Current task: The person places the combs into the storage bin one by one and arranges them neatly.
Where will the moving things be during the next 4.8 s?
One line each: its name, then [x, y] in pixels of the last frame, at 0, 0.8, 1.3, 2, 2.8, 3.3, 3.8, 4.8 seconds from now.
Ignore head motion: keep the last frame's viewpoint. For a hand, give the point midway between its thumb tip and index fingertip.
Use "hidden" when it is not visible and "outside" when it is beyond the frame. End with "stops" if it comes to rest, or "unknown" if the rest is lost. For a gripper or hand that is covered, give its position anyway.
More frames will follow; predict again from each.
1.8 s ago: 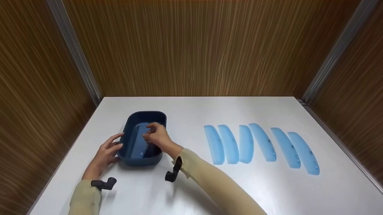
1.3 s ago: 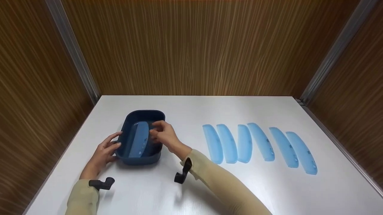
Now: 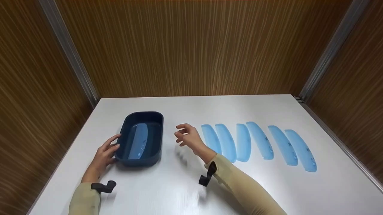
light blue plastic comb: [212, 142] [212, 142] [212, 142] [212, 142] [212, 142] [210, 144] [208, 144] [201, 145]
right hand: [178, 129] [193, 126] [202, 126] [213, 128] [213, 137] [212, 138] [209, 139] [204, 138]

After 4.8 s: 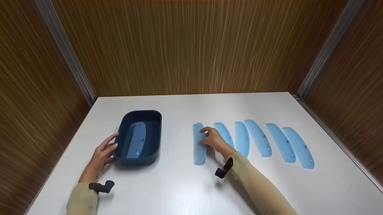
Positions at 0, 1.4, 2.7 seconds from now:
light blue plastic comb: [200, 143] [188, 135] [168, 131]
right hand: [202, 136] [192, 127] [173, 122]

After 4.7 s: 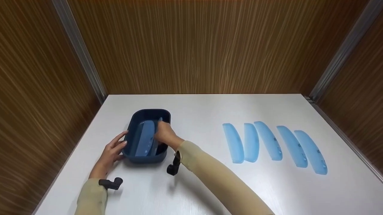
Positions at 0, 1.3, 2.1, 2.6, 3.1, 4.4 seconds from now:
right hand: [160, 132] [164, 126] [178, 127] [188, 129] [197, 133] [228, 134]

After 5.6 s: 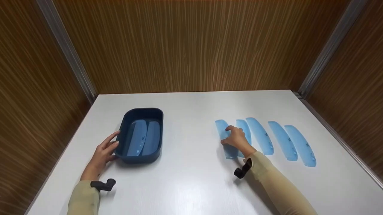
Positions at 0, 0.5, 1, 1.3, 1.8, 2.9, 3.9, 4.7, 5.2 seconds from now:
light blue plastic comb: [226, 139] [224, 139] [220, 140] [218, 140] [214, 139] [204, 136] [192, 133] [181, 128] [171, 126]
right hand: [227, 135] [227, 132] [224, 134] [222, 134] [218, 132] [211, 127] [199, 124] [187, 119] [178, 117]

